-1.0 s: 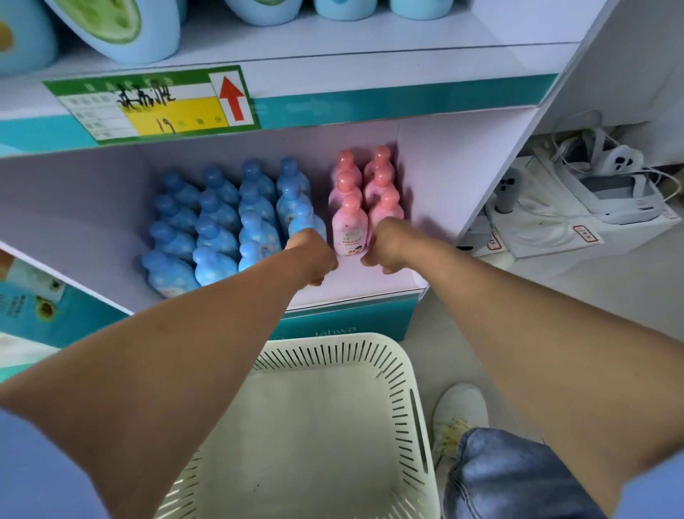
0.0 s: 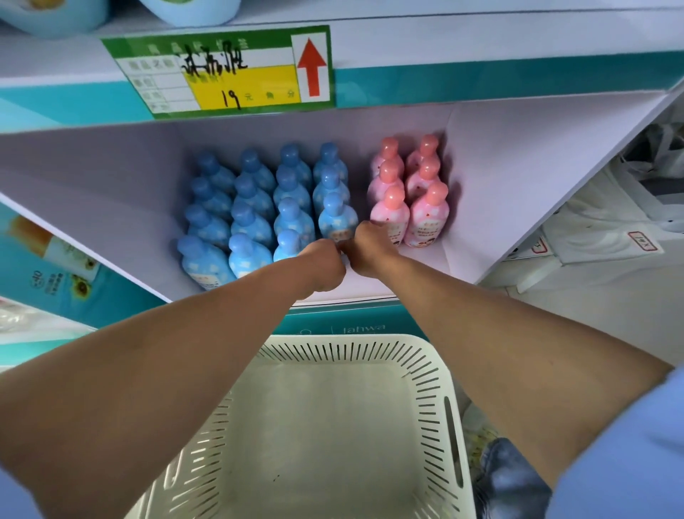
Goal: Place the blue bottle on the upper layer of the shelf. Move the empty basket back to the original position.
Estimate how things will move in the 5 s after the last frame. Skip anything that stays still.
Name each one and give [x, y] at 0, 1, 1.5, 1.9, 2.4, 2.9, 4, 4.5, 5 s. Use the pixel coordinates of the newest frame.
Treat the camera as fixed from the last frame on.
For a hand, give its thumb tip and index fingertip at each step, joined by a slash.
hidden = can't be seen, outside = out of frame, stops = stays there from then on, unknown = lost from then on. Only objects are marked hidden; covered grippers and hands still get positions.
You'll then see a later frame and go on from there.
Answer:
cream slotted plastic basket: [321, 433] [321, 433] [321, 433] [321, 433] [321, 433] [321, 433] hidden [345, 416] [265, 448]
left hand: [332, 259]/[337, 263] [319, 286]/[324, 270] [275, 281]/[283, 278] unknown
right hand: [344, 243]/[355, 238] [341, 245]/[355, 239] [295, 267]/[309, 253] unknown

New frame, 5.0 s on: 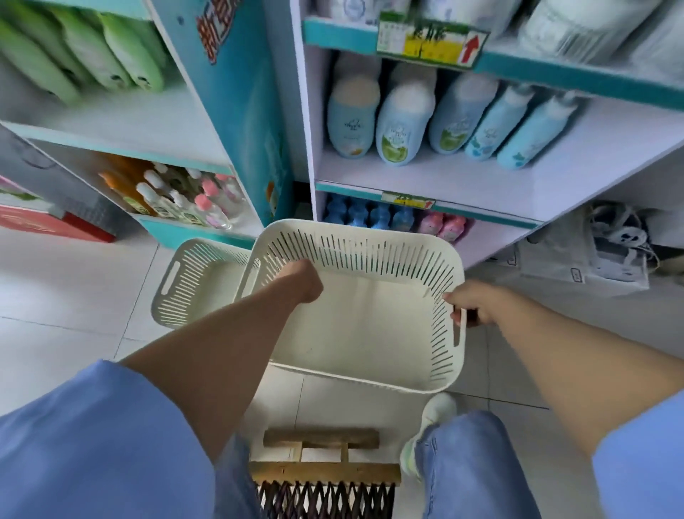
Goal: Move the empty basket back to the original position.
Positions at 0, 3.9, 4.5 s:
cream slotted plastic basket: [358, 308] outside outside
left hand: [307, 281]/[303, 281] outside outside
right hand: [445, 298]/[445, 304] outside outside

